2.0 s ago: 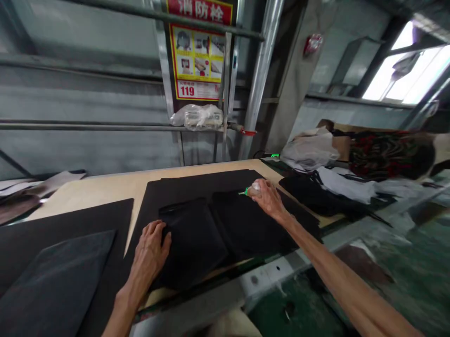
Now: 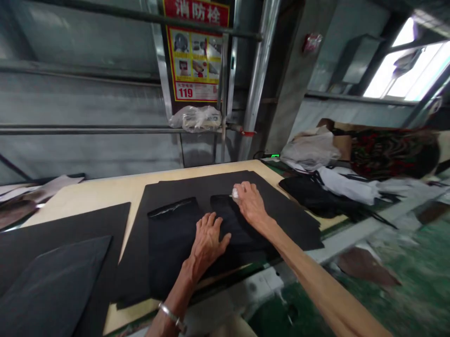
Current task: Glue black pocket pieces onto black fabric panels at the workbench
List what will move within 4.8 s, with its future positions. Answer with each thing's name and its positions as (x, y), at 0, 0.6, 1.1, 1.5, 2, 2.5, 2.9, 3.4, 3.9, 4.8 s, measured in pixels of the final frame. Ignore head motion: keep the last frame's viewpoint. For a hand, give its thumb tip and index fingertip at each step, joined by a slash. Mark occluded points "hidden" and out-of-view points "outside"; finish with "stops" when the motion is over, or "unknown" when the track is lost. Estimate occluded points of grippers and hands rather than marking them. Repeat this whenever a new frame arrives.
glue bottle with green nozzle: (236, 194) (236, 193) (249, 188) (255, 190) (320, 193) (316, 207) (325, 210) (320, 216) (320, 216) hidden
black pocket piece: (172, 243) (172, 243) (172, 243) (172, 243) (172, 243) (172, 243) (172, 243) (179, 239) (181, 232) (208, 216)
left hand: (226, 233)/(222, 219) (226, 233)/(223, 220) (225, 233)/(222, 219) (224, 233)/(221, 219) (224, 232)/(221, 221) (224, 231)/(221, 221) (224, 233)/(225, 230) (210, 266)/(211, 262) (179, 256)/(187, 258) (146, 286)/(165, 267)
right hand: (241, 198)/(234, 189) (242, 199)/(235, 189) (252, 194)/(248, 185) (249, 197)/(253, 185) (331, 192)/(320, 194) (313, 214)/(320, 212) (323, 216)/(322, 211) (229, 226)/(226, 225) (215, 211)/(203, 207) unknown

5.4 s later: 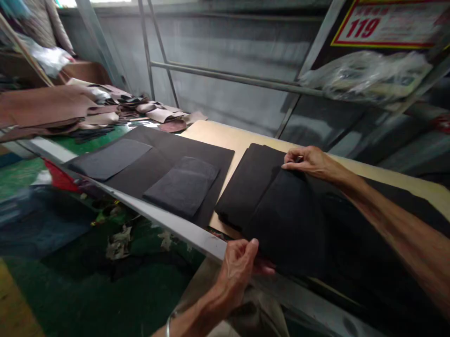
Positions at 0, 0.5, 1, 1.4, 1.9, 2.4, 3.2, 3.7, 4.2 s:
black pocket piece: (292, 220) (289, 216) (289, 213) (289, 213) (289, 213) (290, 217) (289, 218) (282, 213) (283, 214)
left hand: (264, 237)/(263, 255) (266, 224)/(267, 250) (266, 223)/(262, 242) (271, 221)/(264, 243) (269, 222)/(265, 244) (262, 223)/(263, 246) (283, 189)/(281, 202) (267, 182)/(271, 181) (264, 185)/(268, 179)
right hand: (279, 167)/(288, 167) (268, 165)/(274, 165) (262, 167)/(267, 167) (262, 168)/(267, 167) (262, 169)/(267, 169) (258, 169)/(265, 168) (256, 171)/(262, 169) (253, 170)/(265, 170) (303, 176)/(313, 189)

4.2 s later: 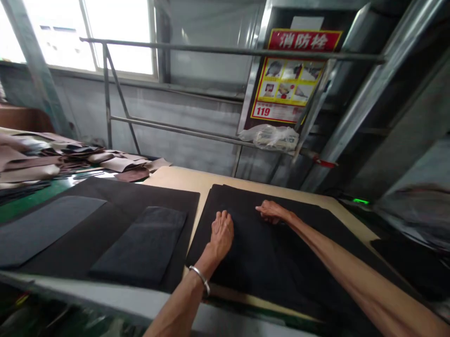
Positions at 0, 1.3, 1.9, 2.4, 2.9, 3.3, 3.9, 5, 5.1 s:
black pocket piece: (247, 248) (247, 252) (244, 254) (244, 254) (249, 251) (249, 252) (246, 251) (255, 254) (253, 255)
left hand: (227, 223)/(230, 216) (230, 223)/(231, 218) (230, 221)/(230, 220) (238, 221)/(232, 216) stops
right hand: (255, 208)/(264, 218) (263, 224)/(258, 222) (234, 230)/(240, 217) (245, 220)/(249, 216) (259, 214)/(255, 214) (257, 213)/(255, 211) (255, 216)/(250, 215) (274, 291)/(268, 286) (270, 285)/(261, 275)

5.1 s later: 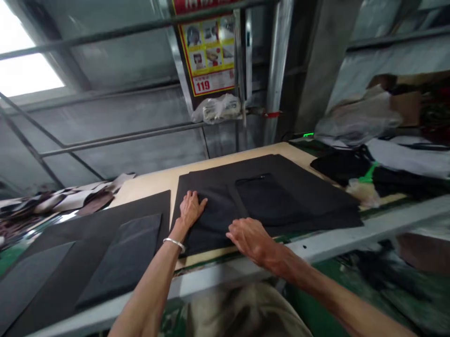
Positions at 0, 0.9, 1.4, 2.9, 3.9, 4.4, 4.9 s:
black pocket piece: (266, 198) (266, 198) (271, 209) (318, 178) (306, 192) (303, 191) (302, 190)
left hand: (205, 199)/(198, 195) (200, 194)/(198, 184) (278, 188)/(290, 186) (280, 162)/(284, 165) (268, 183)/(274, 185) (287, 210)/(297, 210) (294, 217)/(302, 215)
right hand: (232, 231)/(227, 228) (238, 179)/(239, 174) (303, 212)/(312, 225) (321, 201)/(313, 203) (306, 218)/(301, 216) (305, 217)/(299, 216) (309, 221)/(300, 216)

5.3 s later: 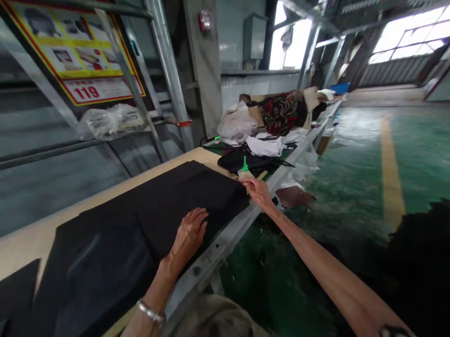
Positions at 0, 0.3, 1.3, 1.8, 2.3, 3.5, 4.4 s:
black pocket piece: (211, 192) (210, 192) (209, 192) (204, 193) (202, 191) (209, 193) (209, 193)
left hand: (204, 221)/(209, 215) (204, 221)/(209, 215) (205, 221)/(210, 214) (200, 220)/(209, 214) (200, 221)/(209, 215) (218, 186)/(217, 180) (198, 186)/(193, 180)
right hand: (246, 183)/(242, 182) (237, 186)/(235, 182) (234, 188)/(233, 183) unknown

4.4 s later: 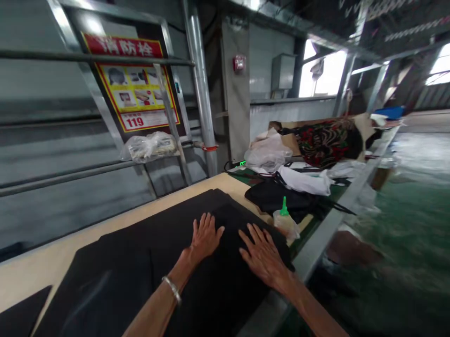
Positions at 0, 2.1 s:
black pocket piece: (232, 245) (224, 250)
left hand: (221, 226)/(216, 216) (215, 237)/(208, 223)
right hand: (242, 249)/(239, 232) (227, 219)/(231, 216)

